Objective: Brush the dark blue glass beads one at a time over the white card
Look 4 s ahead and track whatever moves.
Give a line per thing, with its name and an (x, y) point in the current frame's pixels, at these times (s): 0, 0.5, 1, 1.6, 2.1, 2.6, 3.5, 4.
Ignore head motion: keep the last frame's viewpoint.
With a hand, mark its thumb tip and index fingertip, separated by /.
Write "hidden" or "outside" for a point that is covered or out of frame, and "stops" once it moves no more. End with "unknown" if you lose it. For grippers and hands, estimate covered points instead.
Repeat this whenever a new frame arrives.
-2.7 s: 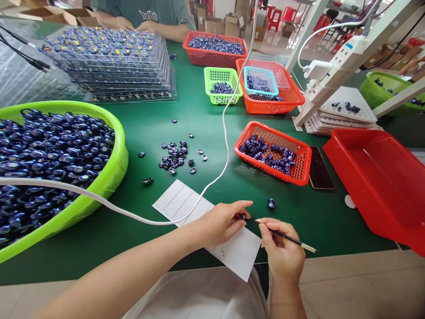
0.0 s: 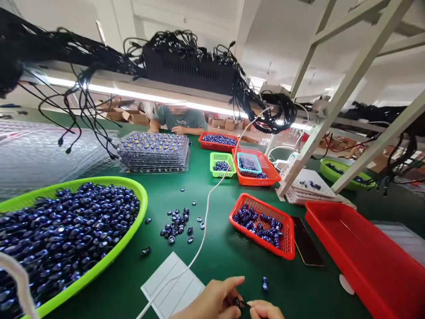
left hand: outside/(247, 283) (194, 244)/(204, 239) (221, 270)/(232, 268) (270, 293)/(269, 282) (258, 284)/(261, 282) (253, 284)/(255, 282) (249, 295)/(245, 291) (247, 301)/(245, 297)

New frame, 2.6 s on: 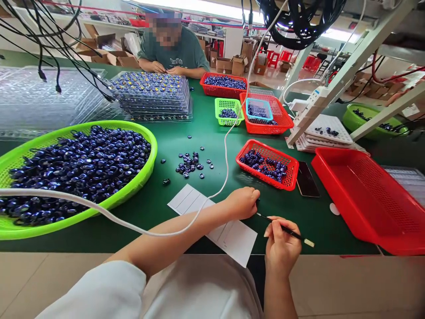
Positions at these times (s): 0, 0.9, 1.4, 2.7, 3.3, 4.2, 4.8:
thin black brush-like tool with pale end: (287, 229) (283, 227) (281, 229) (248, 233) (269, 226) (279, 223) (279, 223)
left hand: (254, 204)/(255, 203) (250, 210)/(247, 207) (248, 213)/(246, 211) (208, 259)/(222, 253) (209, 249)/(225, 242) (244, 214)/(250, 213) (243, 217)/(244, 212)
right hand: (276, 221)/(279, 225) (274, 219)/(277, 222) (269, 223)/(272, 225) (235, 236)/(238, 240) (256, 224)/(261, 226) (269, 217)/(273, 220) (269, 217)/(274, 221)

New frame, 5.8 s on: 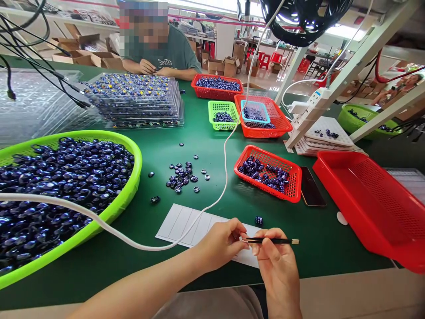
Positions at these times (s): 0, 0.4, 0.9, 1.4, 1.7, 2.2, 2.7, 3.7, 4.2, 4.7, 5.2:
thin black brush-like tool with pale end: (271, 240) (267, 238) (281, 250) (280, 253) (278, 253) (277, 253) (277, 253) (274, 256) (273, 253) (273, 249) (283, 252)
left hand: (246, 246)/(244, 239) (246, 256)/(252, 253) (249, 246)/(241, 236) (245, 242)/(241, 236) (245, 243)/(241, 236) (245, 242)/(241, 237) (245, 243)/(241, 237) (244, 241)/(240, 236) (239, 240)/(237, 235) (242, 242)/(241, 235) (225, 211)/(229, 204)
right hand: (267, 238)/(267, 237) (264, 239)/(263, 237) (265, 244)/(271, 245) (261, 246)/(266, 246) (259, 246)/(264, 246) (258, 246)/(263, 245) (259, 246)/(263, 246) (257, 249)/(259, 249) unknown

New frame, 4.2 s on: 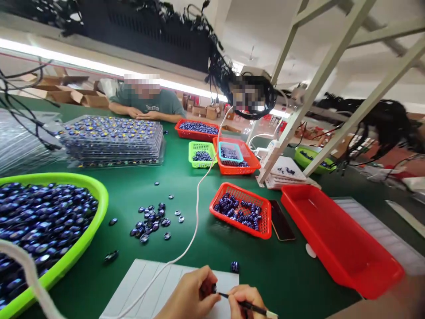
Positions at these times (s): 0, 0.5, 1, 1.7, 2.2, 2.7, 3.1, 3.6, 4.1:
thin black brush-like tool with pale end: (251, 306) (250, 302) (260, 302) (277, 303) (277, 304) (244, 310) (239, 304) stops
white lined card: (174, 294) (174, 294) (174, 294) (174, 294) (174, 294) (178, 302) stops
dark blue glass bead: hidden hidden hidden (234, 263) (224, 279) (213, 300) outside stops
left hand: (215, 298)/(213, 291) (217, 299)/(216, 289) (198, 259)/(204, 249) (234, 268)/(239, 260) (221, 266)/(224, 269) (201, 290)/(206, 293) outside outside outside

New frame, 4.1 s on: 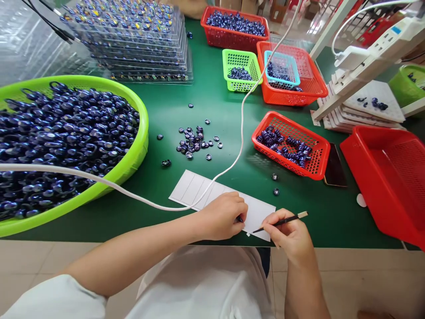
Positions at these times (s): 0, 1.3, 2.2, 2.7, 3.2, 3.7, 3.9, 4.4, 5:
thin black brush-like tool with pale end: (280, 222) (303, 235) (295, 236) (295, 237) (293, 238) (289, 242) (292, 240) (295, 236) (311, 236)
dark blue glass bead: (239, 219) (261, 206) (260, 206) (260, 207) (260, 206) (259, 204) (259, 204) (258, 207) (222, 166)
left hand: (239, 222)/(242, 225) (268, 213)/(264, 205) (266, 214)/(262, 206) (266, 215)/(262, 205) (266, 215)/(263, 206) (264, 211)/(264, 203) (263, 213)/(264, 205) (263, 213)/(262, 206) (225, 171)/(227, 161)
right hand: (263, 223)/(268, 226) (282, 224)/(290, 227) (273, 225)/(283, 228) (273, 225)/(283, 228) (272, 226)/(281, 229) (271, 228)/(277, 229) (273, 228)/(281, 230) (272, 225)/(280, 225) (291, 223)/(297, 225)

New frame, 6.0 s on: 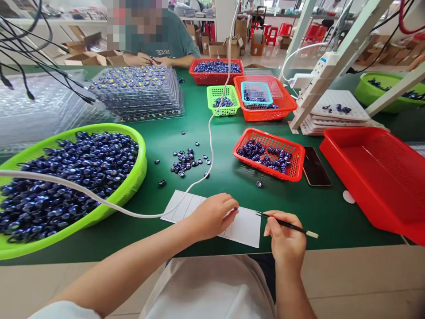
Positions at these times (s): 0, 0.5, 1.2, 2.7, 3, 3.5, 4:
thin black brush-like tool with pale end: (286, 224) (257, 223) (272, 221) (277, 228) (277, 229) (276, 229) (273, 230)
dark blue glass bead: hidden hidden (222, 227) (243, 212) stops
left hand: (236, 210)/(237, 211) (219, 244)/(231, 241) (222, 230)/(230, 220) (242, 218)/(248, 201) stops
right hand: (270, 219)/(275, 220) (242, 225)/(246, 229) (258, 220)/(264, 222) (260, 223)/(263, 223) (259, 223)/(262, 223) (259, 223)/(262, 222) (257, 225)/(258, 224)

